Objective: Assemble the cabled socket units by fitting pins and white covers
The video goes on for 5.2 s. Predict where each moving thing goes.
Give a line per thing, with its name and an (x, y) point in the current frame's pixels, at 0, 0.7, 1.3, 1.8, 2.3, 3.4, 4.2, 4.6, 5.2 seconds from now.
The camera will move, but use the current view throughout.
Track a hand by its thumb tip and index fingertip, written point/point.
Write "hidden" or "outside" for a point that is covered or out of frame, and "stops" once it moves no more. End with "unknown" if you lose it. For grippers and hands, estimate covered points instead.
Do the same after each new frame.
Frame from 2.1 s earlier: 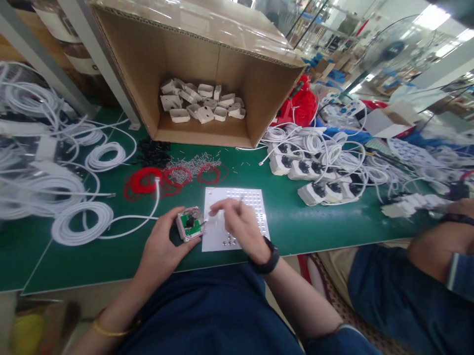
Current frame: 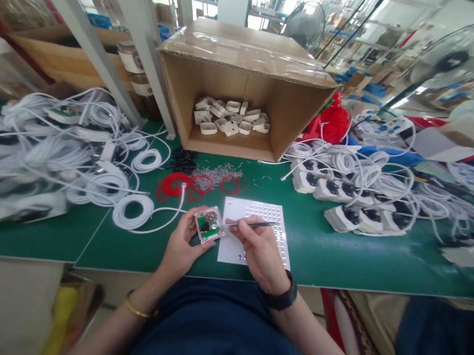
white cabled socket unit with green circuit board: (209, 224) (210, 224) (209, 225) (213, 224) hidden (211, 233) (213, 235) (219, 239) (212, 236)
black tweezers: (253, 225) (246, 225) (245, 224) (271, 142) hidden (220, 213) (224, 218) (231, 222) (221, 216)
white plastic cover: hidden hidden hidden hidden (230, 133) (217, 227) (222, 231) (227, 235) (219, 233)
small silver disc: (221, 226) (205, 227) (205, 227) hidden hidden hidden hidden hidden hidden
left hand: (214, 240)/(203, 211) (216, 242)/(205, 211) (212, 241)/(199, 213) (211, 237)/(211, 224) unknown
right hand: (241, 223)/(245, 225) (229, 224)/(232, 224) (228, 222)/(230, 222) (253, 143)/(248, 142) (231, 141)/(234, 132) (214, 229)/(213, 209) (214, 239)/(216, 213) (225, 238)/(228, 217) (217, 224)/(221, 220)

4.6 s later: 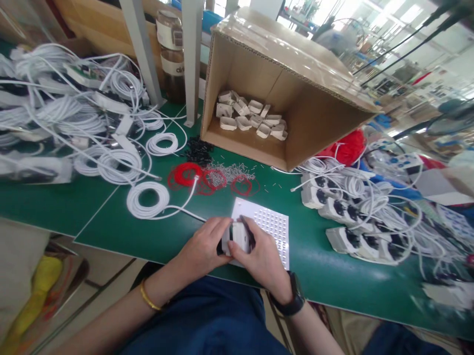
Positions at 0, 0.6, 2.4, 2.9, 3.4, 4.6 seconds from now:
white cabled socket unit with green circuit board: (230, 239) (224, 235) (222, 235) (224, 219) (223, 218) (213, 224)
black tweezers: (245, 224) (238, 217) (236, 218) (249, 223) hidden (275, 175)
white plastic cover: (239, 237) (231, 233) (229, 232) (227, 218) (226, 217) (214, 234)
left hand: (231, 250)/(234, 222) (229, 244)/(231, 219) (226, 242)/(232, 212) (224, 206)/(226, 208) (223, 213)/(228, 201) (227, 154)/(225, 149)
right hand: (238, 240)/(242, 218) (233, 224)/(236, 221) (230, 233)/(233, 211) (229, 230)/(228, 225) unknown

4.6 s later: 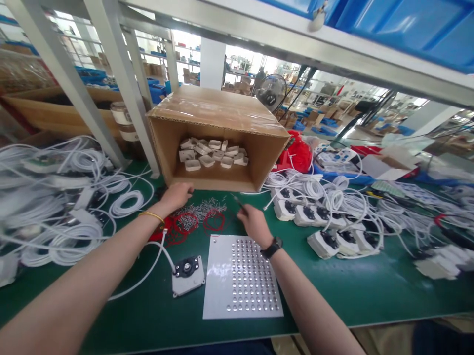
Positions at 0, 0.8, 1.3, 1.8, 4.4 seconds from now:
black tweezers: (238, 202) (202, 250) (211, 240) hidden (217, 234)
left hand: (194, 194)/(192, 190) (153, 267)/(154, 261) (164, 265)/(173, 267) (164, 269)/(170, 272) (193, 249)/(196, 241)
right hand: (240, 217)/(239, 218) (201, 257)/(194, 260) (202, 241)/(199, 245) (202, 207)/(198, 212) (196, 241)/(204, 236)

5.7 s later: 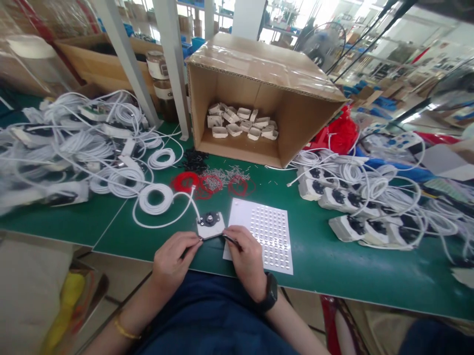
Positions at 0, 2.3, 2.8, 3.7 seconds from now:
white cabled socket unit with green circuit board: (210, 225) (353, 242) (357, 231) (363, 213)
white plastic cover: (212, 234) (343, 244) hidden hidden
left hand: (199, 242)/(202, 243) (387, 184)/(380, 162) unknown
right hand: (232, 239)/(221, 235) (332, 248)/(361, 231) (395, 245)/(403, 232) (393, 241)/(401, 231)

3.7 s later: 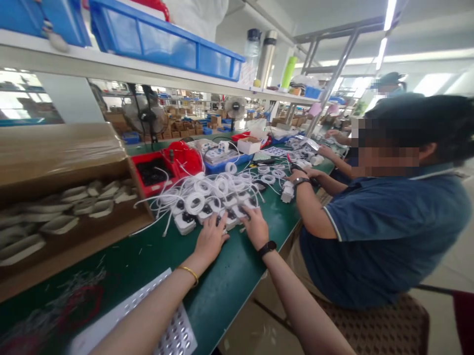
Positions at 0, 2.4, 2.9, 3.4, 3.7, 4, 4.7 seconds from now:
white cabled socket unit with green circuit board: (213, 219) hidden (213, 232) stops

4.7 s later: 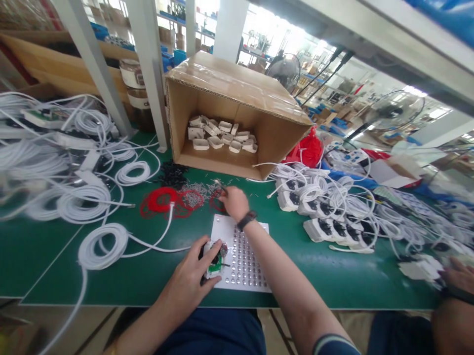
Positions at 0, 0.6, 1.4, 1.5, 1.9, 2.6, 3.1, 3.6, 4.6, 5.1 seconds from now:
black tweezers: (238, 211) (240, 182) (212, 228) (211, 224) (207, 216) (195, 224) (196, 216) (219, 231) (225, 249) hidden
white cabled socket unit with green circuit board: (216, 259) (199, 243) (196, 246) (197, 246) (199, 248) (200, 251) (202, 252) (201, 254) (207, 245) (211, 246)
thin red sealing ring: (218, 201) (230, 198) (198, 240) (199, 239) (199, 246) (199, 249) (202, 251) (201, 254) (207, 245) (212, 244)
left hand: (211, 272)/(221, 242) (206, 256)/(198, 226) (203, 263)/(195, 232) (203, 264)/(196, 233) (205, 267)/(185, 226) (207, 268)/(191, 241) (205, 268)/(196, 238) (204, 271)/(195, 243) (202, 257)/(201, 221) (202, 260)/(208, 224)
right hand: (222, 197)/(222, 198) (231, 190)/(234, 196) (204, 236)/(209, 242) (204, 234)/(207, 236) (202, 228)/(202, 230) (199, 230)/(204, 233) (198, 230)/(206, 230) (210, 240)/(212, 250) (212, 256)/(209, 249) (184, 179)/(181, 179)

